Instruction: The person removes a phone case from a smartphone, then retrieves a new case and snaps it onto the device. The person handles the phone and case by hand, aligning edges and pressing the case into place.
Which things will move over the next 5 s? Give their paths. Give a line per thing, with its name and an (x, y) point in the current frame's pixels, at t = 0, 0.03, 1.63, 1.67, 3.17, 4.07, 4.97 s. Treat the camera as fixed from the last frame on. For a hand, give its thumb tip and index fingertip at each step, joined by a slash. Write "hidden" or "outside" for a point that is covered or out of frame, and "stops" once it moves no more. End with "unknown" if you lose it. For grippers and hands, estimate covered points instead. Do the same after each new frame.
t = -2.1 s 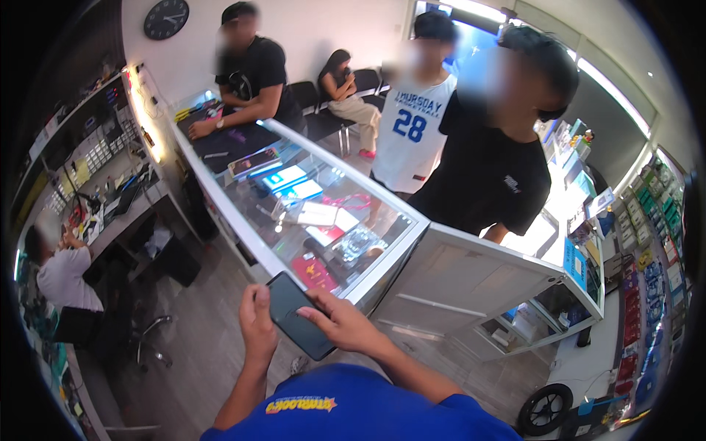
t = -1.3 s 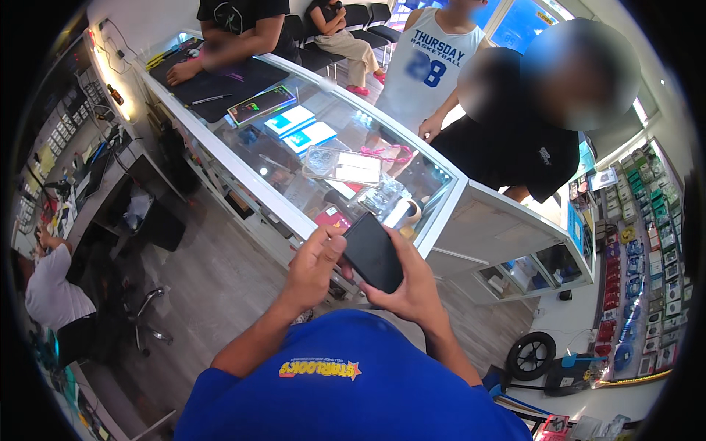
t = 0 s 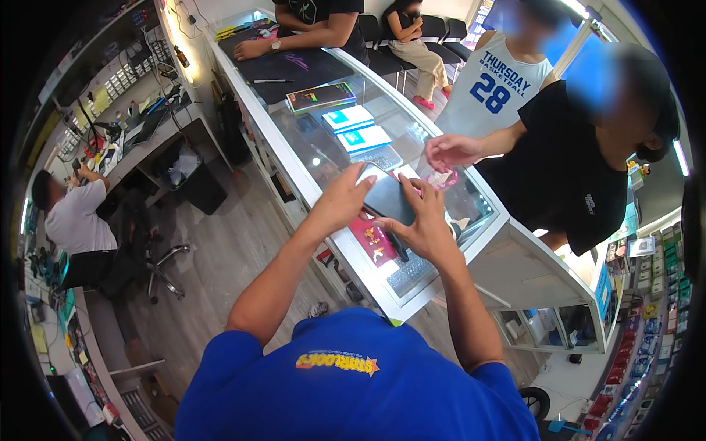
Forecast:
smartphone in a patterned case with pink strap: (386, 193) (386, 192) (418, 138) (421, 132) (483, 35) stops
left hand: (371, 175)/(369, 166) (375, 178)/(373, 168) (389, 240)/(393, 235) (392, 237)/(395, 231) (339, 155)/(350, 162) (362, 168)/(366, 156) (356, 166)/(356, 149)
right hand: (381, 223)/(404, 176) (380, 222)/(402, 177) (416, 137)/(425, 128) (414, 135)/(426, 125) (343, 186)/(355, 187) (363, 164)/(367, 167) (346, 134)/(349, 159)

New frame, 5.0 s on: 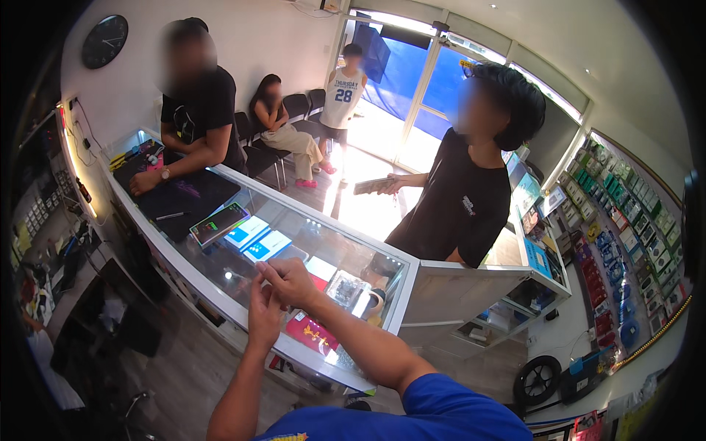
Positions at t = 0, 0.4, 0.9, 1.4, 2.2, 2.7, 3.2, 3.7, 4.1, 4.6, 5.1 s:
left hand: (279, 286)/(273, 270) (306, 250)/(304, 240) (328, 216)/(322, 228) (323, 214)/(318, 220) (319, 209)/(307, 227) (309, 204)/(307, 229) (307, 202)/(303, 227) (310, 208)/(300, 234) (303, 203)/(299, 233) (319, 213)/(319, 218) (319, 213)/(319, 219)
right hand: (261, 263)/(270, 282) (309, 226)/(298, 243) (333, 219)/(316, 229) (322, 223)/(324, 219) (312, 229)/(309, 233) (308, 229)/(305, 237) (304, 228)/(301, 236) (306, 232)/(306, 239) (304, 230)/(305, 240) (319, 220)/(315, 229) (319, 221)/(313, 231)

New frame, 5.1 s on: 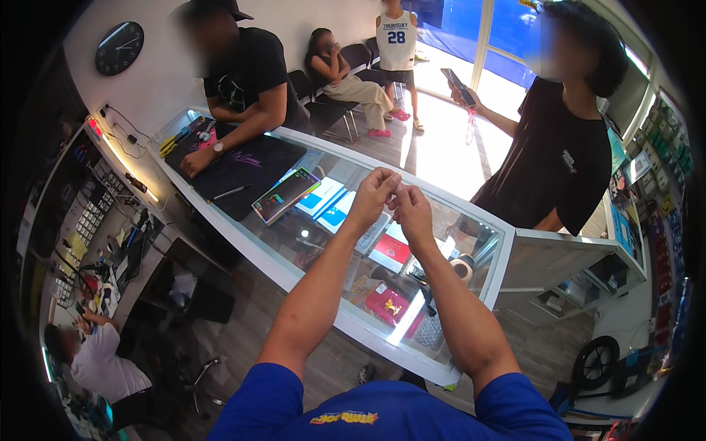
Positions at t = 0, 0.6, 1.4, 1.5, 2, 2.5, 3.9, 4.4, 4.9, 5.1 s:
left hand: (399, 175)/(399, 181) (399, 179)/(406, 176) (406, 193)/(412, 186) (405, 190)/(411, 182) (403, 184)/(409, 179) (404, 194)/(412, 182) (388, 173)/(391, 178) stops
right hand: (399, 184)/(393, 195) (408, 179)/(394, 193) (417, 187)/(401, 183) (417, 184)/(400, 181) (411, 181)/(396, 184) (413, 185)/(397, 186) (393, 181)/(376, 199) stops

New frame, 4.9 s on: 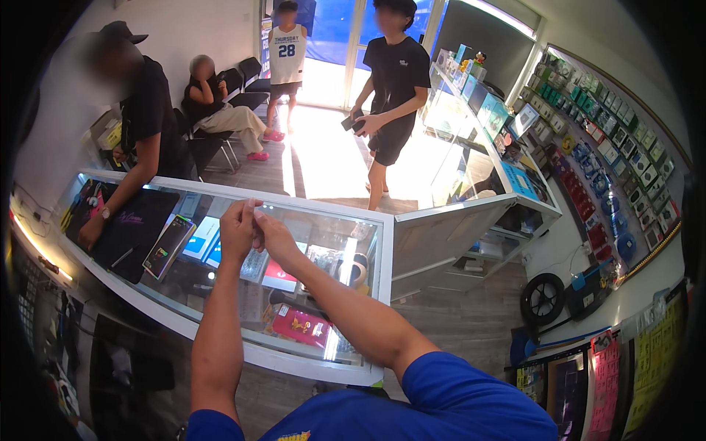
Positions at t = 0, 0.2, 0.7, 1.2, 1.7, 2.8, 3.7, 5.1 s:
dark blue smartphone: (362, 125) (362, 125) (362, 125) (362, 125) (362, 125) (352, 266) (330, 228) (227, 215)
left hand: (249, 201)/(257, 205) (251, 201)/(259, 205) (251, 199)/(259, 204) (250, 199)/(259, 203) (250, 198)/(257, 199) (316, 259)/(342, 238) (319, 226)/(318, 223) (235, 203)/(243, 192)
right hand: (259, 210)/(249, 228) (259, 209)/(250, 229) (258, 210)/(250, 229) (252, 217)/(250, 233) (249, 219)/(248, 237) (235, 241)/(241, 241) (240, 245)/(239, 242) (259, 221)/(256, 217)

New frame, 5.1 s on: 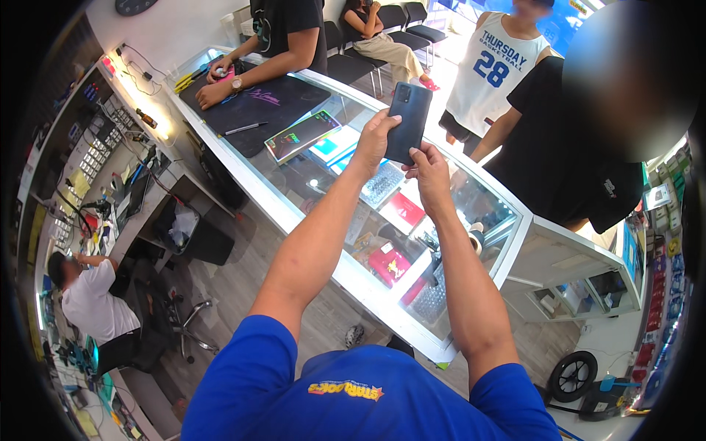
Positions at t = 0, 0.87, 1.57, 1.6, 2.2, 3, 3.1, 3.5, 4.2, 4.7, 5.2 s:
dark blue smartphone: (406, 123) (396, 127) (391, 124) (389, 124) (393, 128) (391, 127) (391, 127) (387, 125) (382, 125) (379, 128) (389, 135)
left hand: (396, 119)/(406, 113) (393, 105)/(399, 112) (373, 94)/(408, 107) (374, 93)/(406, 107) (396, 101)/(404, 99) (388, 97)/(397, 106) (388, 98)/(396, 106) (386, 98)/(387, 95) (371, 92)/(378, 103) (368, 93)/(378, 109) (373, 97)/(384, 105)
right hand: (412, 148)/(408, 143) (405, 149)/(405, 148) (389, 154)/(401, 145) (388, 153)/(401, 142) (394, 153)/(399, 136) (394, 153)/(399, 137) (393, 154)/(399, 137) (393, 158)/(398, 136) (396, 157)/(396, 130) (393, 161)/(389, 135) (397, 164)/(393, 138)

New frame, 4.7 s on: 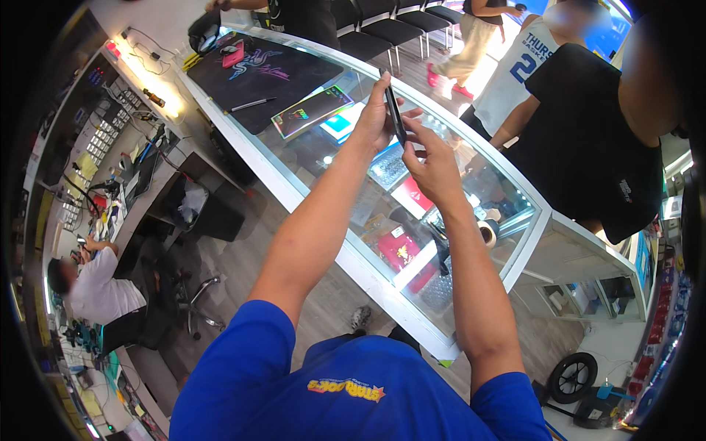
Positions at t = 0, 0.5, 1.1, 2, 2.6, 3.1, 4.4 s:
dark blue smartphone: (394, 110) (403, 118) (459, 112) (460, 123) (462, 125) (454, 116) (422, 128)
left hand: (383, 73)/(394, 90) (388, 77)/(401, 86) (462, 139)/(451, 80) (450, 153)/(461, 99) (454, 155)/(459, 100) (456, 143)/(456, 97) (409, 84)/(434, 85)
right hand: (407, 146)/(404, 118) (413, 149)/(409, 122) (488, 116)/(467, 107) (481, 122)/(466, 117) (478, 124)/(469, 116) (472, 119)/(460, 105) (449, 112)/(447, 104)

